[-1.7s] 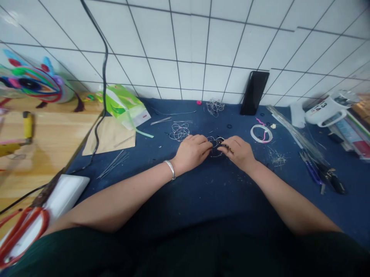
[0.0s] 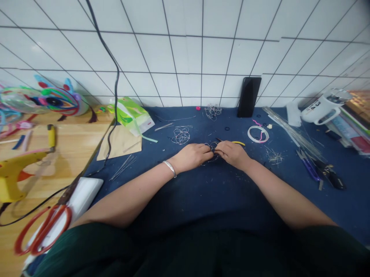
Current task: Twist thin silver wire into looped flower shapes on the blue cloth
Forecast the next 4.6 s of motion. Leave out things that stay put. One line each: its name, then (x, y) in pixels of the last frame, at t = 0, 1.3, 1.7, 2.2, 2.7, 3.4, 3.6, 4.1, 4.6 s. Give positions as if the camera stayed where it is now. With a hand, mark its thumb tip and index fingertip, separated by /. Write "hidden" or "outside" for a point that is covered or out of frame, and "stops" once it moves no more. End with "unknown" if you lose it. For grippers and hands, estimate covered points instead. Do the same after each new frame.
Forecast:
looped silver wire flower: (212, 152) (208, 148) (206, 148) (209, 157) (206, 156) (188, 148) (181, 150) (175, 152) (169, 136)
left hand: (209, 156)/(208, 157) (201, 148)/(203, 149) (206, 148)/(204, 150) (208, 156)/(208, 157) (202, 156)/(203, 157) (187, 154)/(185, 151) (179, 152)/(182, 151) (169, 147)/(176, 149) (159, 134)/(170, 135)
right hand: (218, 152)/(215, 151) (224, 151)/(215, 147) (214, 157)/(209, 147) (218, 157)/(217, 161) (219, 156)/(216, 159) (215, 158)/(211, 158) (213, 163)/(209, 163) (212, 166)/(207, 167) (196, 140)/(189, 133)

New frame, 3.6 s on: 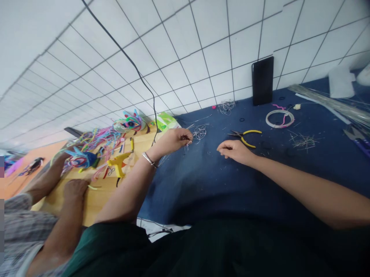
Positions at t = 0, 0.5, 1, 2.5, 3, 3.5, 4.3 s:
looped silver wire flower: (192, 141) (186, 142) (174, 129) (178, 111) (179, 112) (182, 112) (182, 109)
left hand: (190, 143)/(193, 142) (181, 138)/(187, 140) (168, 128)/(175, 128) (182, 106)/(184, 111) (182, 107)/(188, 112) (183, 107)/(188, 110) (186, 100)/(184, 102)
right hand: (221, 151)/(218, 151) (220, 153)/(217, 155) (192, 129)/(186, 124) (194, 102)/(195, 97) (192, 105)/(189, 101) (192, 108)/(187, 105) (194, 107)/(189, 108)

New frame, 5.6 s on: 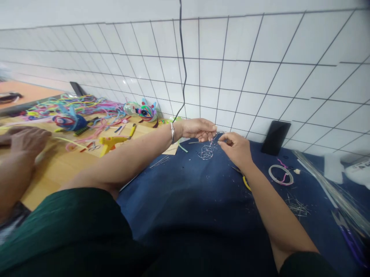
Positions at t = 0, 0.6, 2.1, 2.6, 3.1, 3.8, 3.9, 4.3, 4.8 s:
looped silver wire flower: (213, 142) (215, 143) (207, 148) (208, 147) (207, 148) (207, 145) (207, 145) (206, 144) (206, 148)
left hand: (217, 130)/(214, 135) (210, 145)/(207, 145) (205, 148)/(207, 146) (206, 149)/(207, 151) (203, 153)/(207, 152) (202, 144)/(204, 146) (203, 145)/(203, 147) (200, 145)/(203, 142) (204, 149)/(209, 144)
right hand: (223, 142)/(220, 142) (224, 144)/(222, 143) (212, 151)/(209, 152) (213, 151)/(212, 150) (210, 152)/(211, 148) (212, 149)/(212, 145) (212, 149)/(212, 146) (212, 149)/(210, 144) (210, 151)/(208, 147)

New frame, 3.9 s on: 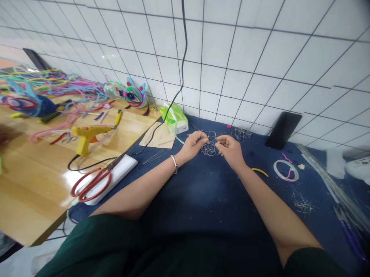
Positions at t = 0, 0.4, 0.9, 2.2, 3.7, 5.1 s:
looped silver wire flower: (212, 139) (210, 138) (211, 143) (209, 143) (207, 158) (214, 158)
left hand: (207, 139)/(208, 141) (204, 139)/(207, 136) (208, 144)/(214, 139) (210, 143)/(208, 141) (208, 144)/(212, 145) (205, 162)/(206, 159)
right hand: (218, 144)/(217, 140) (217, 144)/(215, 139) (216, 146)/(213, 142) (217, 146)/(215, 139) (212, 153)/(209, 155) (225, 154)/(221, 154)

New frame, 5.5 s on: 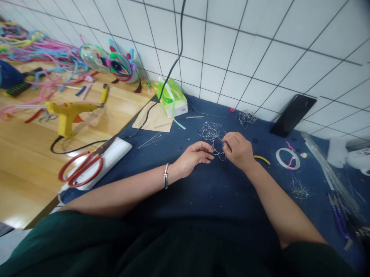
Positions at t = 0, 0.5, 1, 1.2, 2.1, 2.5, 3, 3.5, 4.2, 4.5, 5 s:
looped silver wire flower: (219, 147) (217, 149) (215, 148) (215, 148) (215, 148) (215, 148) (214, 149) (211, 151) stops
left hand: (209, 156)/(212, 150) (209, 151)/(209, 145) (209, 149)/(209, 146) (209, 150)/(208, 148) (209, 150)/(206, 147) (209, 150)/(209, 147) (210, 150)/(208, 150) (209, 149)/(208, 149) (209, 151)/(212, 135) (209, 152)/(211, 137) (209, 153)/(210, 140)
right hand: (228, 143)/(223, 142) (226, 143)/(218, 140) (224, 143)/(218, 141) (225, 143)/(218, 141) (223, 142)/(217, 141) (224, 141)/(218, 140) (220, 143)/(215, 142) (220, 146)/(214, 144) (218, 147)/(214, 146) (219, 148)/(214, 147) (220, 149)/(214, 148)

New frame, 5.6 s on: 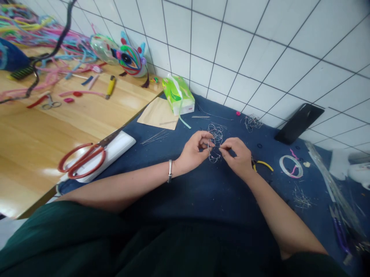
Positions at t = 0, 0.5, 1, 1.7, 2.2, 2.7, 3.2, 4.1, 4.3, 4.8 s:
looped silver wire flower: (214, 152) (216, 154) (218, 148) (211, 151) (210, 150) (213, 150) (226, 158) (210, 148) (208, 151) (210, 151)
left hand: (212, 150)/(213, 138) (216, 153)/(215, 140) (212, 147)/(212, 136) (213, 144)/(211, 137) (209, 143)/(212, 140) (207, 146)/(214, 144) (207, 145)/(209, 142) (205, 146)/(206, 144) (208, 148)/(210, 150) (208, 151)/(208, 154)
right hand: (223, 149)/(221, 148) (221, 151)/(221, 152) (226, 146)/(228, 147) (219, 152)/(216, 150) (218, 151)/(216, 152) (220, 148)/(215, 150) (239, 159)/(234, 159) (220, 157)/(220, 151) (210, 157)/(211, 150) (216, 155)/(213, 155)

